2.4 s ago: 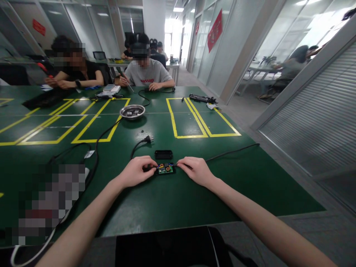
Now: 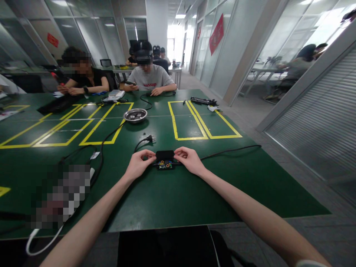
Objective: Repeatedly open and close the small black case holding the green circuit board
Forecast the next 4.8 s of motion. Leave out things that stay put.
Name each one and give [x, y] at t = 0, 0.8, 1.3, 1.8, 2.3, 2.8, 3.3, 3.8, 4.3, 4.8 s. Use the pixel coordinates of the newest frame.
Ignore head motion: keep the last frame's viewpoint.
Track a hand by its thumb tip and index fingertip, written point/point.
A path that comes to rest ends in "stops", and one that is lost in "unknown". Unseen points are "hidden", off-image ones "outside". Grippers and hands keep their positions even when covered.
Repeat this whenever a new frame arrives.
black plastic case lid: [165, 155] [164, 156] [165, 159] [165, 161] [164, 162] [167, 163] [168, 163] [172, 164] [172, 164] [177, 156]
black plastic case base: [165, 168] [165, 168] [165, 168] [165, 168] [165, 167] [167, 168] [168, 167] [173, 170] [172, 169] [177, 160]
left hand: [156, 157]/[156, 156] [155, 157]/[155, 157] [155, 160]/[155, 161] [154, 162]/[155, 164] [158, 164]/[157, 162] [163, 167]/[161, 164] [164, 168]/[166, 163] [167, 170]/[172, 158] [169, 171]/[168, 165] [167, 170]/[170, 155]
right hand: [173, 157]/[173, 155] [173, 156]/[173, 155] [175, 158]/[174, 158] [176, 162]/[175, 163] [170, 165]/[170, 160] [170, 170]/[169, 162] [169, 168]/[168, 163] [173, 159]/[170, 160] [171, 172]/[169, 165] [176, 160]/[179, 159]

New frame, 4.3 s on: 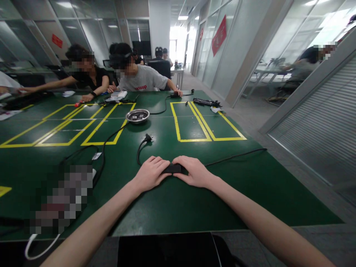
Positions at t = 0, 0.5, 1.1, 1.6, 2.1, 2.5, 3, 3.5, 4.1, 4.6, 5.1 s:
black plastic case lid: [175, 167] [180, 158] [225, 133] [222, 138] [226, 136] [227, 135] [183, 152] [174, 160] [171, 157] [169, 154] [168, 153]
black plastic case base: [175, 171] [180, 162] [223, 135] [218, 139] [222, 140] [221, 140] [181, 162] [179, 176] [173, 174] stops
green circuit board with power cord: hidden hidden hidden [222, 139] [228, 138] [228, 138] [184, 158] [174, 167] [172, 167] [172, 166] [171, 163]
left hand: [172, 173]/[171, 167] [169, 172]/[173, 157] [167, 173]/[173, 165] [166, 173]/[172, 166] [166, 173]/[171, 168] [167, 173]/[171, 170] [168, 173]/[173, 162] [168, 177]/[172, 163] [163, 174]/[170, 161] [166, 172]/[170, 157] [165, 167]/[168, 160]
right hand: [174, 175]/[172, 168] [179, 163]/[182, 161] [221, 135]/[226, 135] [220, 140]/[221, 137] [220, 139]/[226, 135] [224, 138]/[227, 134] [186, 164]/[181, 155] [175, 172]/[173, 165] [174, 171]/[173, 166] [173, 169]/[173, 166] [179, 163]/[177, 160]

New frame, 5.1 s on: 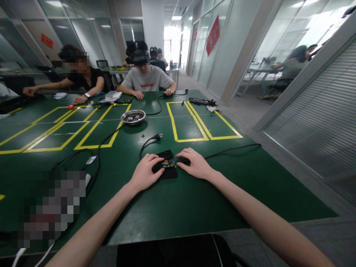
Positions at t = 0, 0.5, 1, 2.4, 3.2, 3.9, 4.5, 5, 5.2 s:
black plastic case lid: [165, 155] [165, 155] [165, 155] [165, 155] [165, 155] [166, 154] [167, 159] [168, 162] [170, 162]
left hand: [162, 168]/[166, 161] [155, 169]/[158, 168] [156, 170]/[160, 169] [157, 166]/[161, 167] [158, 163]/[162, 158] [159, 163]/[160, 161] [158, 166]/[161, 161] [161, 170]/[165, 162] [163, 169]/[167, 161]
right hand: [177, 164]/[174, 161] [177, 166]/[175, 166] [175, 167]/[173, 167] [179, 164]/[174, 165] [173, 162]/[168, 154] [177, 159]/[170, 156] [177, 166]/[173, 159] [175, 171]/[171, 162] [173, 171]/[171, 163]

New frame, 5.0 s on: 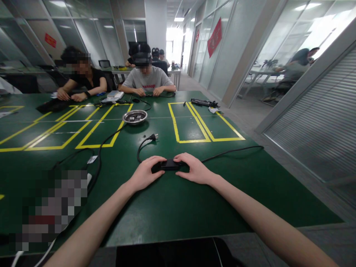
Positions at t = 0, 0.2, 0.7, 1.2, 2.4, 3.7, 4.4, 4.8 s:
black plastic case lid: [170, 163] [171, 163] [171, 167] [170, 166] [171, 169] [224, 135] [227, 134] [229, 136]
black plastic case base: [170, 168] [171, 169] [171, 172] [171, 172] [171, 173] [223, 139] stops
left hand: [163, 171]/[166, 163] [165, 170]/[169, 162] [169, 173]/[168, 165] [168, 171]/[165, 166] [170, 173]/[170, 168] [165, 173]/[168, 168] stops
right hand: [176, 172]/[173, 164] [175, 172]/[172, 164] [174, 173]/[170, 165] [173, 175]/[169, 164] [173, 177]/[164, 164] [222, 136]/[226, 131] [228, 131]/[229, 133] [221, 136]/[227, 133]

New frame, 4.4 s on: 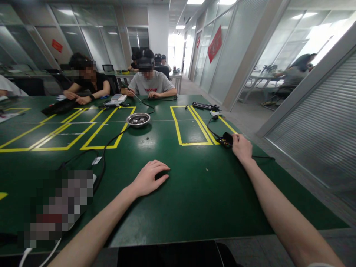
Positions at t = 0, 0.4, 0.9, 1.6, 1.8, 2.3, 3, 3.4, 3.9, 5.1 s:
black plastic case lid: [228, 137] [230, 139] [228, 137] [227, 137] [227, 137] [227, 137] [222, 139] [177, 169] [176, 169] [171, 161]
black plastic case base: [225, 145] [226, 143] [226, 144] [225, 145] [224, 145] [224, 145] [217, 145] [179, 183] [173, 178] [173, 178]
green circuit board with power cord: [224, 142] [225, 140] [227, 140] [226, 142] [225, 142] [226, 141] [223, 143] [178, 176] [177, 177] [170, 171]
left hand: [167, 176]/[170, 172] [167, 176]/[170, 172] [167, 176]/[169, 174] [167, 176]/[169, 175] [166, 176]/[169, 174] [167, 176]/[169, 175] [166, 176]/[169, 174] [173, 186]/[174, 172] [167, 185]/[172, 175] [164, 176]/[169, 168]
right hand: [229, 135]/[230, 136] [222, 140]/[228, 137] [222, 142]/[225, 138] [220, 144]/[222, 142] [219, 143]/[222, 141] [220, 144]/[223, 140] [216, 144]/[219, 141] [175, 182]/[171, 174] [174, 183]/[172, 175] [175, 170]/[175, 171]

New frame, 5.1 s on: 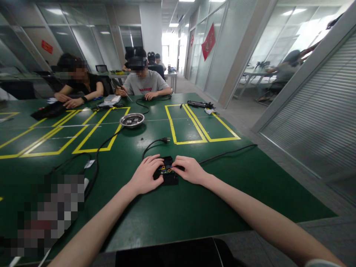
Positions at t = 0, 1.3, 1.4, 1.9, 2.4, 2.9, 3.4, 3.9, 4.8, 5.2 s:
black plastic case base: [170, 179] [170, 179] [170, 179] [170, 179] [166, 177] stops
left hand: [160, 176]/[165, 167] [156, 166]/[158, 167] [156, 169]/[157, 171] [157, 174]/[159, 175] [158, 173]/[159, 177] [157, 169]/[158, 172] [157, 169]/[157, 171] [155, 162]/[157, 161] [155, 163]/[155, 163] [152, 164]/[155, 167]
right hand: [171, 169]/[171, 170] [176, 161]/[177, 164] [177, 163]/[178, 168] [175, 170]/[175, 170] [175, 171]/[175, 173] [176, 170]/[174, 171] [175, 167]/[174, 168] [172, 160]/[172, 160] [173, 160]/[173, 161] [174, 164]/[176, 167]

